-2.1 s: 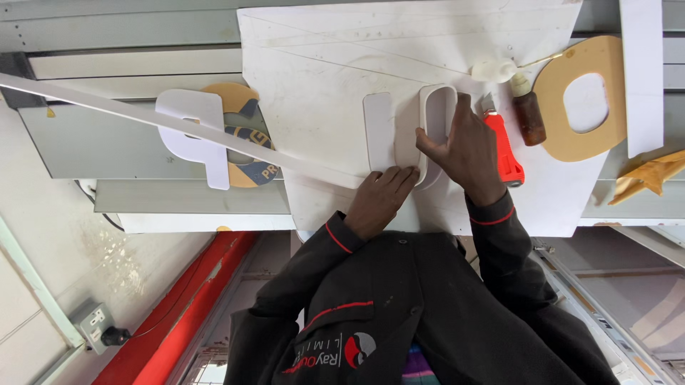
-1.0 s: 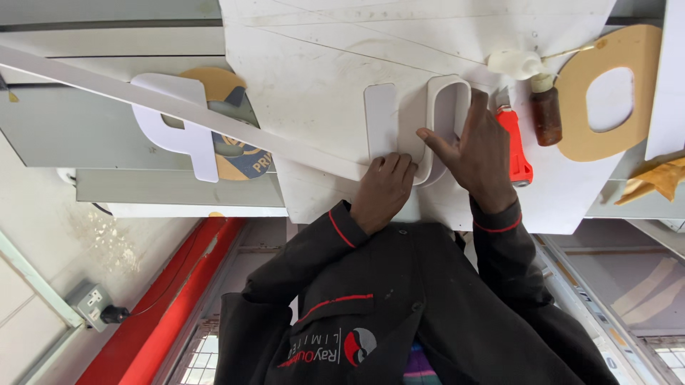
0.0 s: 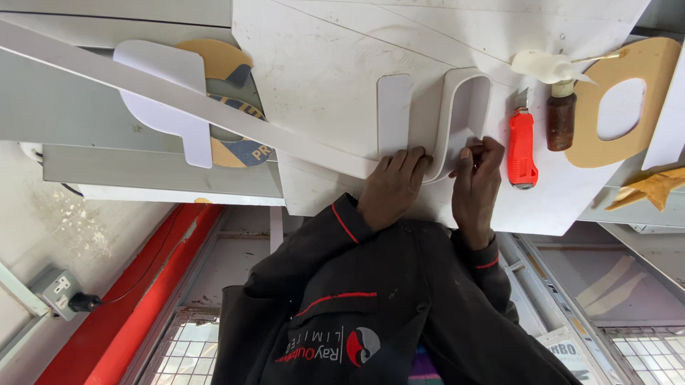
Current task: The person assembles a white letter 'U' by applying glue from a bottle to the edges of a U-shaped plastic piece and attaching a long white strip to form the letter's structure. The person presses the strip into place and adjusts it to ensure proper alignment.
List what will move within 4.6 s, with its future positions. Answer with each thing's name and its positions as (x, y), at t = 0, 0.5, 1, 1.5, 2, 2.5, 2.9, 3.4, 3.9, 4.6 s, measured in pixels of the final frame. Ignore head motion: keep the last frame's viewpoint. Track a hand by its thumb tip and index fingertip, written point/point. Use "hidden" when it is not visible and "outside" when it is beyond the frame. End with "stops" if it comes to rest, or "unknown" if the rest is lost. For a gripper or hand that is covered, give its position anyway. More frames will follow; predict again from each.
long white plastic strip: (305, 148) (304, 150) (304, 146) (317, 156) (324, 158) (319, 154) (320, 156) (315, 155) stops
translucent white glue bottle: (542, 66) (542, 66) (542, 66) (542, 66) (472, 150) (472, 149) (466, 166) (463, 177) (508, 178) (530, 70)
brown spray bottle: (560, 119) (560, 119) (560, 119) (560, 119) (560, 119) (560, 119) (560, 119) (560, 119) (560, 119) (562, 98)
right hand: (468, 149)/(476, 142) (456, 153)/(469, 139) (469, 156)/(476, 139) (574, 129)/(604, 108) (508, 192)/(512, 182) (505, 190)/(507, 178) (494, 203)/(497, 194) (492, 216)/(491, 202) (534, 219)/(535, 203) (544, 120)/(586, 113)

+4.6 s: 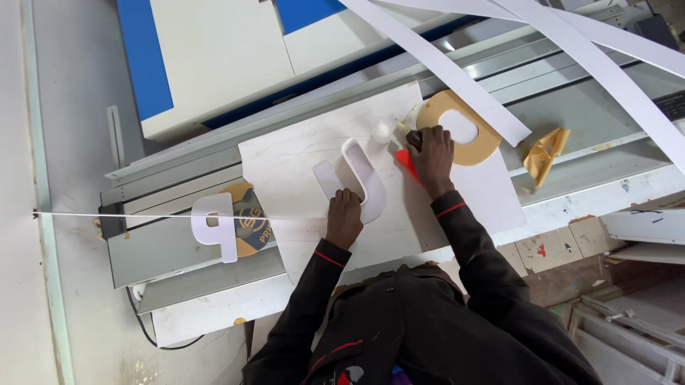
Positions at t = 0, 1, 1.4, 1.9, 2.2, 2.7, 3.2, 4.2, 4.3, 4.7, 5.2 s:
long white plastic strip: (284, 219) (282, 218) (282, 218) (283, 218) (282, 218) (280, 222) (282, 225) (289, 220) (289, 215) (288, 199) (288, 187)
brown spray bottle: (414, 139) (395, 205) (419, 131) (413, 148) stops
right hand: (407, 150)/(421, 135) (382, 185)/(389, 215) (398, 131)/(418, 138) (377, 178)/(378, 180) (370, 184)/(376, 187) (355, 186)/(366, 200) (351, 189)/(357, 214) (358, 197)/(361, 217) stops

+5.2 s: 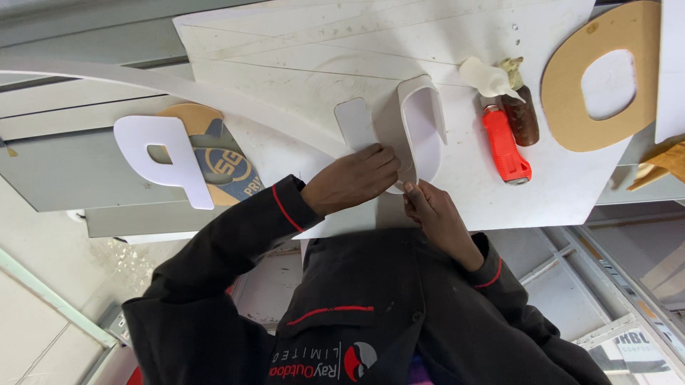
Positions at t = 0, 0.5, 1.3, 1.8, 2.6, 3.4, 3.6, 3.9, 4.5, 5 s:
long white plastic strip: (289, 124) (286, 152) (288, 161) (289, 168) (285, 167) (280, 168) (281, 167) (281, 166) (281, 168) (273, 164)
flat white U-shaped plastic piece: (359, 133) (426, 142) (437, 132) (445, 141) (439, 133) (443, 130) (444, 129) (442, 129) (445, 132) (446, 136)
translucent white glue bottle: (485, 78) (485, 78) (485, 78) (493, 79) (479, 200) (467, 203) (465, 202) (462, 202) (533, 99) (517, 49)
left hand: (383, 172)/(387, 169) (389, 172)/(392, 164) (399, 166)/(402, 155) (399, 167)/(406, 166) (395, 161)/(406, 161) (396, 164)/(405, 162) (397, 162)/(405, 162) (395, 163)/(405, 161) stops
right hand: (408, 181)/(407, 206) (420, 168)/(422, 193) (437, 156)/(432, 175) (491, 98)/(508, 86) (482, 218)/(499, 209) (471, 225)/(486, 209) (466, 223)/(484, 211) (464, 222)/(481, 207) (519, 132)/(562, 126) (511, 130)/(539, 99)

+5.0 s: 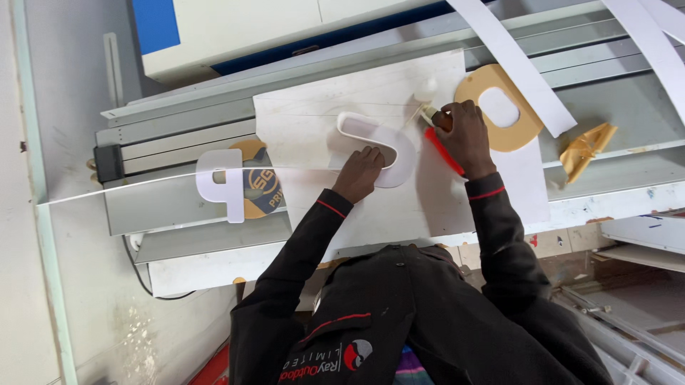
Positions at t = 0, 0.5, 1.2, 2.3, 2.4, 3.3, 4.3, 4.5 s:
flat white U-shaped plastic piece: (406, 155) (404, 153) (404, 152) (401, 149) (398, 142) (397, 147) (401, 151) (401, 150)
brown spray bottle: (441, 120) (439, 176) (432, 164) (408, 124) stops
left hand: (370, 171)/(379, 166) (369, 170)/(377, 164) (369, 170)/(377, 163) (368, 171)/(376, 162) (367, 170)/(376, 160) (359, 166)/(366, 157) stops
right hand: (436, 130)/(446, 111) (424, 174)/(427, 176) (423, 146)/(419, 163) (393, 152)/(401, 153) (390, 151)/(399, 157) (394, 170)/(385, 166) stops

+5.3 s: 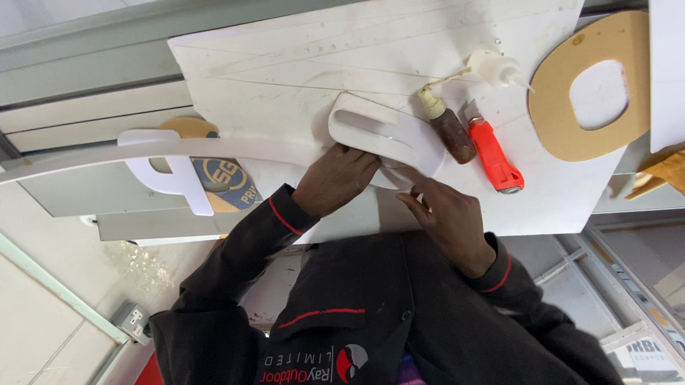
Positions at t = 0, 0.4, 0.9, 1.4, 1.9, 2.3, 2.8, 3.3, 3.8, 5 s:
long white plastic strip: (262, 150) (262, 153) (258, 179) (262, 197) (263, 195) (260, 190) (264, 194) (261, 195) (263, 194) (263, 189)
flat white U-shaped plastic piece: (429, 152) (434, 150) (428, 138) (427, 129) stops
translucent white glue bottle: (493, 68) (493, 68) (493, 68) (493, 68) (540, 137) (441, 226) (435, 200) (423, 196) (418, 197) (523, 74)
brown spray bottle: (452, 134) (452, 134) (452, 134) (452, 134) (452, 134) (452, 134) (452, 134) (452, 134) (452, 134) (448, 115)
left hand: (360, 166)/(380, 157) (368, 166)/(377, 157) (365, 165)/(373, 159) (370, 169)/(373, 166) (357, 168)/(370, 168) (359, 165)/(363, 161) stops
right hand: (396, 192)/(407, 176) (426, 187)/(440, 175) (454, 160)/(454, 159) (425, 182)/(443, 153) (529, 172)/(540, 154) (424, 245)/(450, 232) (430, 222)/(448, 211) (418, 221)/(437, 212) (412, 224)/(430, 216) (426, 143)/(471, 125)

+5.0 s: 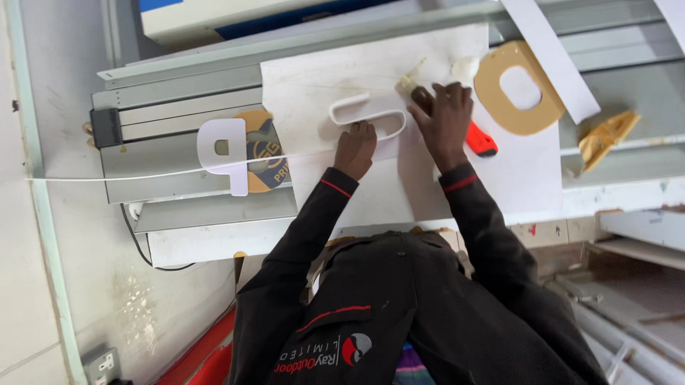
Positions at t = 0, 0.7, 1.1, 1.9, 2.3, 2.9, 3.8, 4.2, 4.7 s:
brown spray bottle: (422, 98) (414, 164) (404, 166) (412, 97) stops
left hand: (361, 149)/(367, 138) (359, 149)/(366, 139) (359, 147)/(367, 138) (359, 142)/(360, 139) (360, 140)/(359, 140) (362, 144)/(359, 144) (333, 167)/(333, 153) stops
right hand: (409, 109)/(434, 88) (400, 162)/(417, 168) (384, 162)/(403, 167) (386, 130)/(388, 125) (381, 130)/(380, 130) (376, 137)/(381, 135) stops

